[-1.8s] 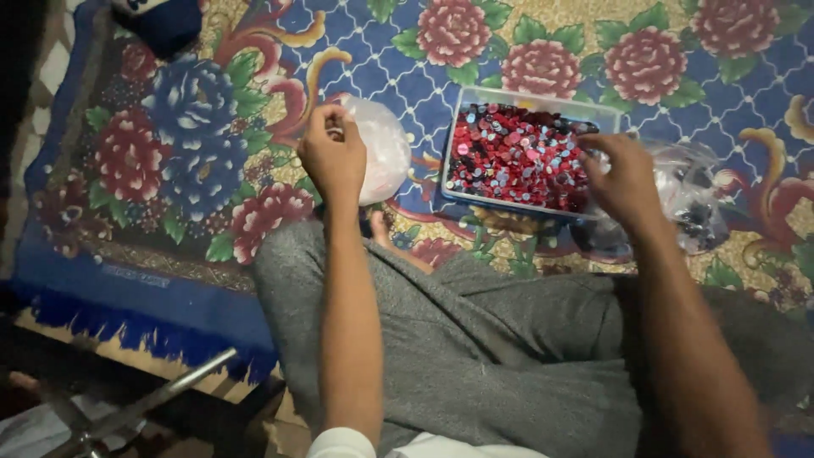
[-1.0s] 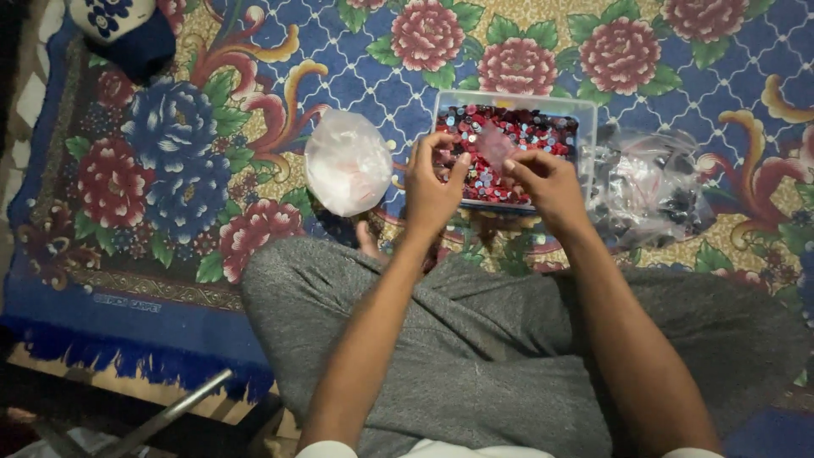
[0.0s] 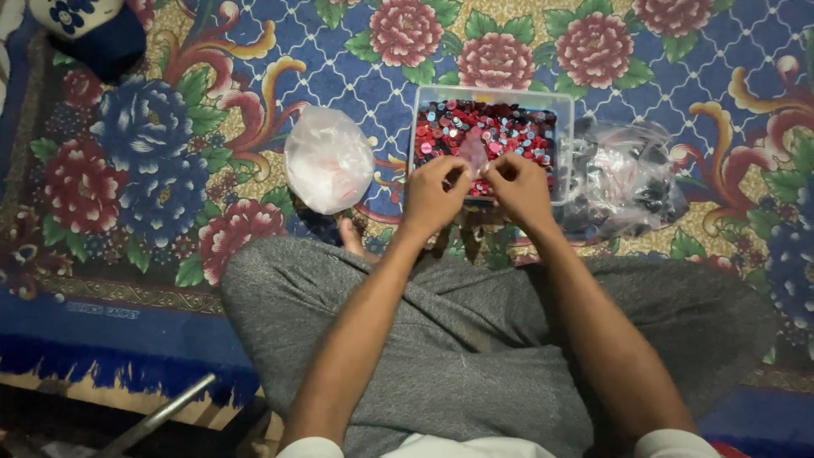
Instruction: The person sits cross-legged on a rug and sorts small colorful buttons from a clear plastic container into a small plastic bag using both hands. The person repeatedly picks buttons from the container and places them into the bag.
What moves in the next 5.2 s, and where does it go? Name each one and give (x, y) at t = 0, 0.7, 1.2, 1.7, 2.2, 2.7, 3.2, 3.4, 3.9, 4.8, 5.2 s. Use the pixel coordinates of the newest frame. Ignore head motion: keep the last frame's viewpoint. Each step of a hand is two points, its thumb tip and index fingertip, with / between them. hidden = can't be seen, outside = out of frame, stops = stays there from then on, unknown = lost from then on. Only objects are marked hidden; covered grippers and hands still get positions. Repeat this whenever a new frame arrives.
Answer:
small clear plastic pouch: (473, 153) (472, 177) (480, 177) (478, 178) (464, 163) (417, 135) (430, 141) (446, 154) (445, 152) (439, 149) (452, 160)
left hand: (468, 174)/(471, 171) (474, 193)/(486, 158) (483, 198)/(493, 153) (476, 195)/(486, 160) (468, 176)/(473, 143) (438, 142)/(420, 103) (449, 157)/(442, 118) (458, 171)/(457, 130) (458, 170)/(455, 131) (457, 165)/(449, 128) (461, 179)/(462, 138)
right hand: (483, 171)/(484, 174) (481, 178)/(479, 179) (479, 178)/(480, 179) (476, 185)/(477, 180) (484, 162)/(482, 166) (442, 184)/(442, 171) (467, 172)/(463, 166) (483, 163)/(479, 160) (471, 156)/(470, 152) (469, 172)/(473, 165) (482, 162)/(479, 151)

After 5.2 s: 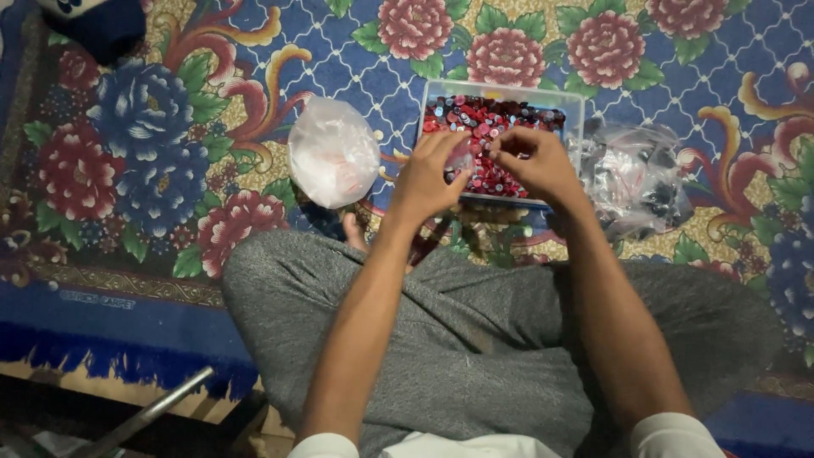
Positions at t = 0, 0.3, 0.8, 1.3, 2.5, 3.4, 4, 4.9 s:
right hand: (492, 160)/(489, 149) (481, 163)/(479, 156) (471, 180)/(469, 168) (476, 174)/(475, 165) (472, 184)/(473, 176) (485, 170)/(481, 162) (481, 179)/(480, 174) (478, 168)/(475, 161)

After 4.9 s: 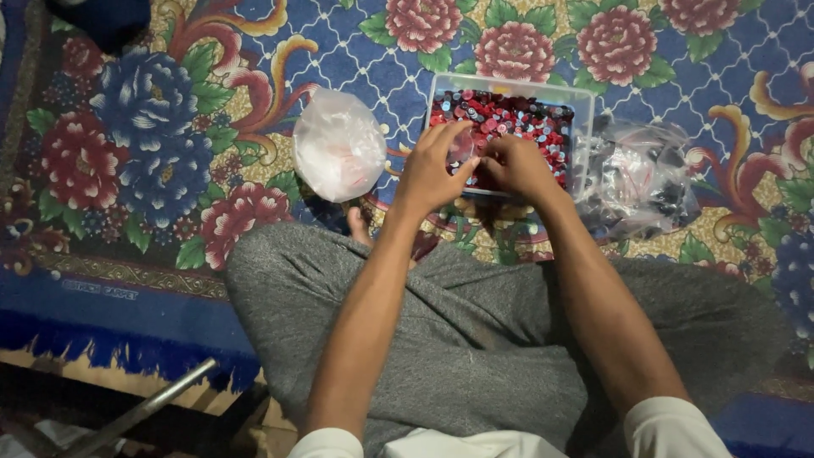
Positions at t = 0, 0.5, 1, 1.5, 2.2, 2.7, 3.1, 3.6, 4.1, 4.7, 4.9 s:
right hand: (484, 163)/(481, 155) (499, 151)/(493, 142) (480, 147)/(479, 133) (477, 166)/(481, 163) (485, 167)/(484, 161) (497, 156)/(494, 149) (485, 153)/(485, 145) (473, 169)/(477, 167) (491, 148)/(489, 144) (481, 176)/(479, 170) (487, 181)/(493, 175)

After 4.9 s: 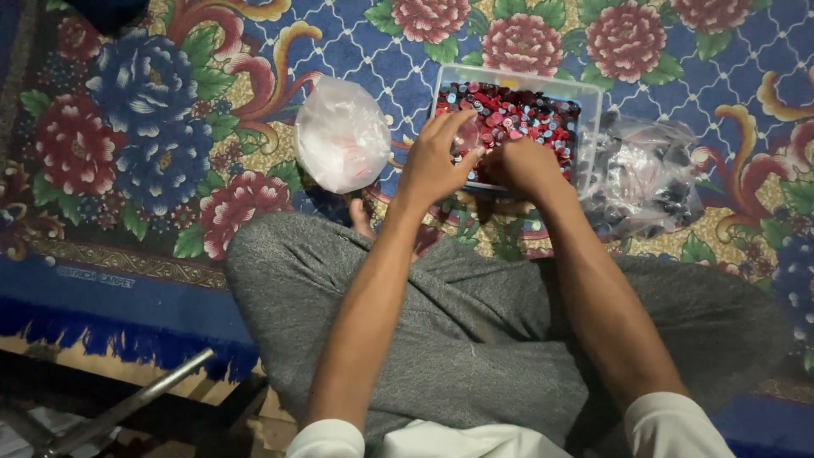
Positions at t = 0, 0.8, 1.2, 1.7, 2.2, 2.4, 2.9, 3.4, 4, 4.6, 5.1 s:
small clear plastic pouch: (466, 136) (486, 149) (488, 153) (485, 149) (483, 148) (494, 154) (510, 160) (647, 145) hidden hidden hidden
left hand: (481, 151)/(478, 113) (492, 172)/(500, 131) (493, 174)/(501, 134) (497, 170)/(498, 129) (495, 170)/(498, 130) (504, 176)/(507, 135) (507, 183)/(522, 140) (474, 130)/(482, 100) (356, 157)/(347, 135) (370, 141)/(367, 140) (331, 74)/(328, 85)
right hand: (493, 175)/(499, 170) (507, 155)/(503, 147) (517, 155)/(515, 151) (560, 180)/(565, 175) (555, 176)/(561, 175) (539, 159)/(548, 163) (518, 166)/(517, 158) (643, 131)/(646, 120) (632, 141)/(620, 136) (622, 141)/(605, 136) (571, 158)/(560, 150)

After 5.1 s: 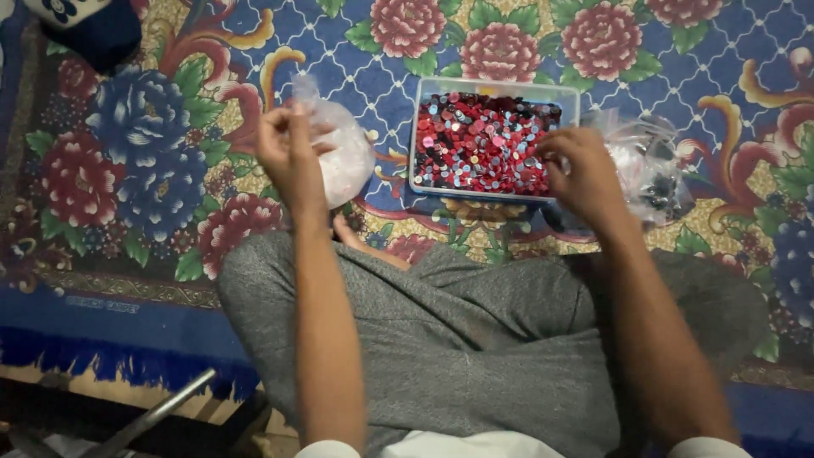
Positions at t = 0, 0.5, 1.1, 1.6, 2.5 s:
small clear plastic pouch: (304, 97) (470, 142) (490, 165) (484, 167) (488, 187)
left hand: (301, 106)/(300, 116) (470, 151)/(461, 160) (483, 168)/(479, 163) (483, 175)/(481, 173) (487, 210)/(497, 174)
right hand: (548, 166)/(536, 158) (472, 179)/(470, 168) (476, 179)/(481, 170) (482, 180)/(485, 166) (490, 196)/(492, 186)

